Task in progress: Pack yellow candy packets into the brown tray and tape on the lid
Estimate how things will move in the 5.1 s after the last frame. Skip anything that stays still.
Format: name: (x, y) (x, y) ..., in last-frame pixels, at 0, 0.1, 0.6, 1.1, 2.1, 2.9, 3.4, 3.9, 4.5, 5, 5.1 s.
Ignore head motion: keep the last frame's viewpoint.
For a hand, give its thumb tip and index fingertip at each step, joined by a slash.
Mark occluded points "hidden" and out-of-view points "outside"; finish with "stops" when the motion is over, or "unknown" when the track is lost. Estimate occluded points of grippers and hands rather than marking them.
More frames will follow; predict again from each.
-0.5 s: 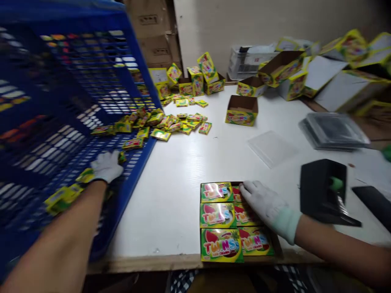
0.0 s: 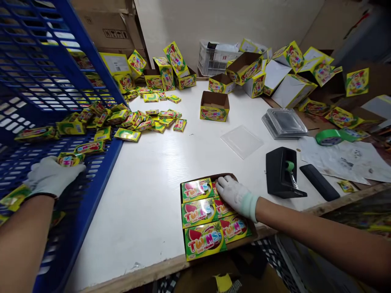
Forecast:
yellow candy packet: (105, 172) (115, 172) (191, 170) (240, 210) (235, 232) (239, 231) stops
yellow candy packet: (31, 239) (31, 239) (31, 239) (31, 239) (31, 239) (91, 224) (134, 220) (150, 204) (249, 211) (241, 213) (242, 212)
yellow candy packet: (16, 290) (16, 290) (16, 290) (16, 290) (16, 290) (16, 290) (16, 290) (16, 290) (59, 248) (167, 205) (198, 199)
right hand: (225, 189)/(219, 186) (227, 192)/(219, 188) (229, 196)/(222, 190) (245, 199)/(232, 187) (244, 224)/(237, 216) (243, 227)/(228, 223) (233, 198)/(222, 192) (222, 187)/(214, 179) (236, 195)/(230, 190) (229, 195)/(227, 196) (233, 203)/(228, 202)

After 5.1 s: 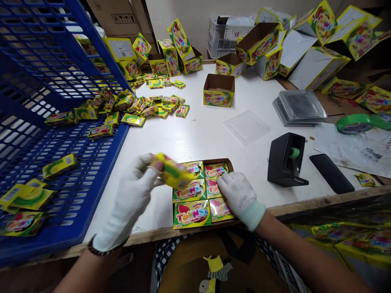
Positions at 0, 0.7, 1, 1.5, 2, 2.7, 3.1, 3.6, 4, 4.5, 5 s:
yellow candy packet: (172, 171) (207, 159) (225, 154) (221, 162) (215, 169) (214, 169) (214, 169) (213, 169) (221, 166) (219, 166) (215, 171)
left hand: (162, 162)/(160, 159) (203, 158)/(198, 145) (213, 167)/(211, 164) (236, 201)/(234, 186) (236, 205)/(233, 189) (236, 205)/(233, 191) (236, 207)/(234, 190) (235, 206)/(232, 194) (224, 180)/(227, 171) (227, 188)/(223, 183) (156, 134)/(159, 125)
right hand: (223, 184)/(219, 184) (233, 166)/(219, 151) (232, 154)/(228, 148) (228, 160)/(224, 155) (223, 163)/(221, 163) (218, 177)/(216, 163) (218, 174)/(214, 164) (222, 174)/(215, 170) (227, 161)/(220, 158) (229, 168)/(227, 153) (214, 197)/(205, 175)

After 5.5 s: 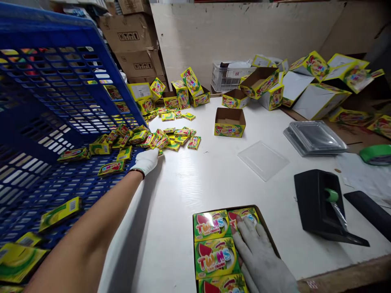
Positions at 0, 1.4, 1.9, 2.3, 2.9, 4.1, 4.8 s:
yellow candy packet: (156, 152) (245, 218) (245, 218) hidden hidden hidden hidden
yellow candy packet: (194, 142) (194, 142) (211, 146) (256, 239) (253, 245) stops
yellow candy packet: hidden (188, 139) (188, 139) (188, 139) (183, 139) (246, 222) (252, 221)
left hand: (158, 155)/(157, 154) (224, 183)/(218, 187) (211, 154)/(205, 142) (246, 259)/(265, 239) (186, 147)/(181, 142) (236, 231)/(233, 215) (259, 286)/(245, 233)
right hand: (250, 259)/(232, 232) (268, 265)/(260, 263) (273, 266)/(265, 238) (263, 221)/(256, 219) (248, 241)/(245, 239) (247, 212)/(239, 209) (257, 256)/(246, 229)

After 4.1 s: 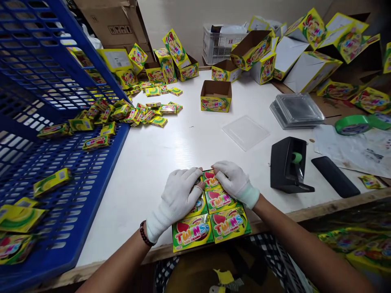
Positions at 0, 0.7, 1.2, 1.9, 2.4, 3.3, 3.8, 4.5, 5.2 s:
clear plastic lid: (246, 132) (246, 132) (246, 132) (243, 128) (203, 155) (206, 206) (208, 208) stops
left hand: (204, 185)/(204, 174) (218, 220)/(214, 188) (214, 246)/(222, 210) (209, 230)/(223, 221) (171, 142)/(176, 139) (180, 172)/(183, 170) (210, 188)/(213, 181) (239, 207)/(239, 179) (239, 204)/(239, 176)
right hand: (216, 171)/(210, 170) (221, 203)/(216, 185) (223, 203)/(217, 180) (245, 142)/(242, 141) (234, 168)/(231, 169) (226, 166)/(223, 165) (229, 170)/(222, 168) (313, 190)/(307, 183) (304, 198)/(300, 199)

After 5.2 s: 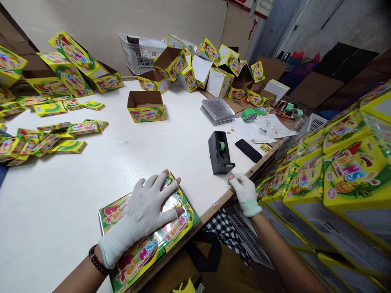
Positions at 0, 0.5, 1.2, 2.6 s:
brown cardboard candy tray: (148, 232) (148, 232) (148, 232) (161, 189)
clear plastic lid: (148, 230) (148, 230) (148, 230) (160, 187)
left hand: (182, 208)/(179, 181) (183, 211)/(179, 183) (182, 210)/(178, 184) (152, 233)/(156, 232)
right hand: (230, 177)/(231, 179) (199, 188)/(201, 190) (183, 191)/(187, 190) (212, 179)/(207, 167)

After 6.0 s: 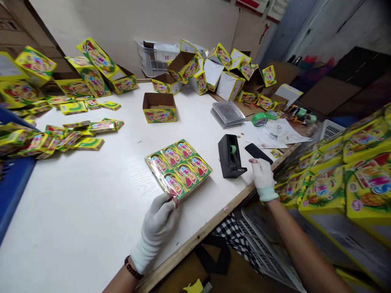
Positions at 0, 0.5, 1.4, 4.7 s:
brown cardboard candy tray: (178, 169) (179, 166) (180, 167) outside
clear plastic lid: (178, 167) (179, 164) (180, 165) outside
left hand: (172, 207)/(175, 206) (178, 199)/(180, 201) (177, 201)/(181, 199) (359, 86)/(345, 112)
right hand: (255, 161)/(249, 162) (247, 175)/(246, 177) (192, 193)/(194, 196) unknown

